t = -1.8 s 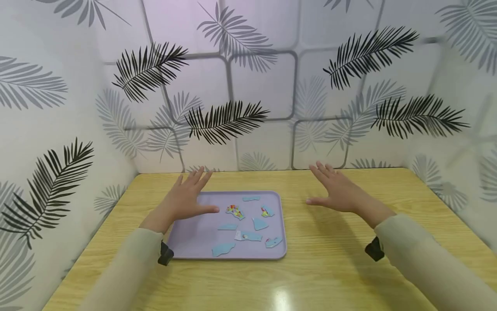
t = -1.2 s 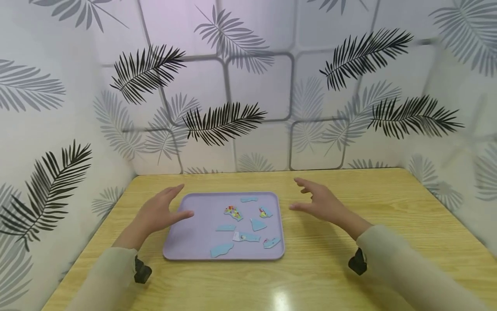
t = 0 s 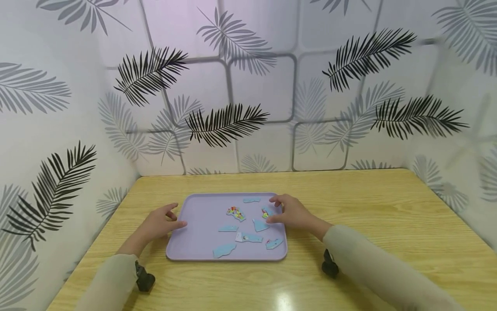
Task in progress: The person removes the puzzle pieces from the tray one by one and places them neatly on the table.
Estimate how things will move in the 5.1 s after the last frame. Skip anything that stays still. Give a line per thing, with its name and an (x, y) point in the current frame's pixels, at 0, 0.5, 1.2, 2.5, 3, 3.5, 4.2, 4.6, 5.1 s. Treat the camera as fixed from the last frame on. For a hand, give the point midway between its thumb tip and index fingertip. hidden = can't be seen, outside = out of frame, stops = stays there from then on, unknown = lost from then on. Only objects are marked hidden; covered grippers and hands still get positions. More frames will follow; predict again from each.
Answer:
small blue puzzle piece with yellow and red print: (267, 213) (267, 212) (268, 213) (270, 213) (272, 212) (276, 206) (288, 197) (294, 192) (297, 188)
right hand: (268, 206) (266, 208) (265, 210) (266, 210) (268, 208) (273, 205) (284, 195) (290, 191) (292, 186)

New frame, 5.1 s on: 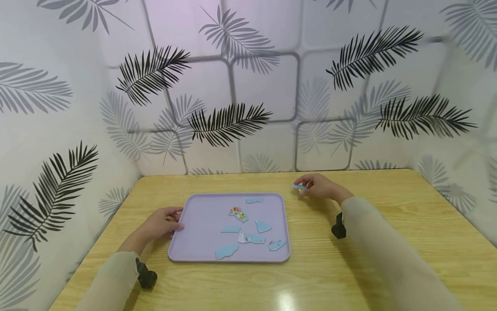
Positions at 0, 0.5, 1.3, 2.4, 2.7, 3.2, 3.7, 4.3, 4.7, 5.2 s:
right hand: (295, 187) (296, 186) (296, 187) (297, 187) (296, 186) (298, 184) (292, 185) (275, 188) (265, 190) (259, 194)

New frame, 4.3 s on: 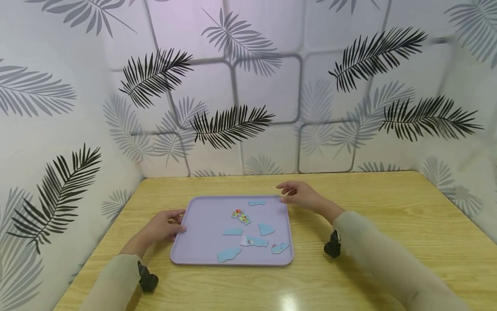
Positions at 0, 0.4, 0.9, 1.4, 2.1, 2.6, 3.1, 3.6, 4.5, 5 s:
narrow light blue puzzle piece: (257, 202) (257, 202) (257, 202) (257, 202) (257, 204) (256, 206) (256, 207) (258, 204) (282, 193) (298, 193)
right hand: (278, 190) (267, 193) (261, 196) (260, 199) (259, 201) (259, 203) (260, 202) (262, 200) (284, 190) (298, 190)

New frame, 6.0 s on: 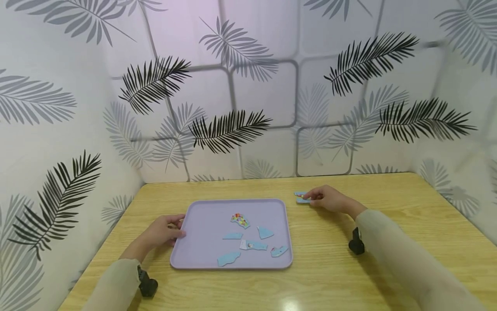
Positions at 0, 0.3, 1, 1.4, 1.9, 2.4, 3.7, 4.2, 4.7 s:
right hand: (303, 197) (303, 197) (303, 198) (303, 199) (303, 198) (303, 198) (282, 201) (268, 213) (262, 223)

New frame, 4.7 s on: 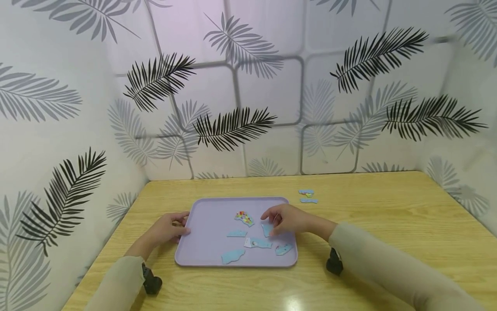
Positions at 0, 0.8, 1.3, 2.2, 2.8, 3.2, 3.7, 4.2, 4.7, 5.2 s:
triangular light blue puzzle piece: (268, 230) (268, 230) (268, 230) (268, 229) (268, 227) (273, 223) (287, 217) (302, 212) (309, 210) (311, 210)
right hand: (266, 222) (267, 225) (267, 225) (267, 225) (266, 222) (270, 219) (283, 212) (296, 207) (304, 205) (305, 205)

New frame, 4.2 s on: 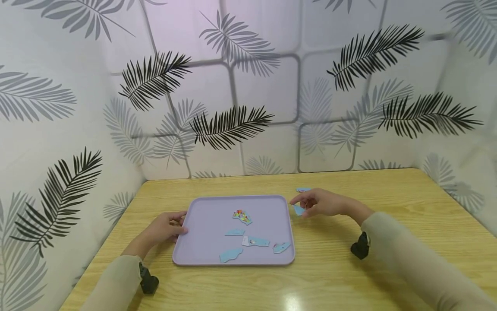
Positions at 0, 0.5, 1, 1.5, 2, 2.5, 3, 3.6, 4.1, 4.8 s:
triangular light blue puzzle piece: (299, 210) (307, 208) stops
right hand: (294, 205) (301, 204) (302, 204) (304, 205) (305, 204) (305, 204) (305, 203) (299, 207) (293, 214) (287, 228)

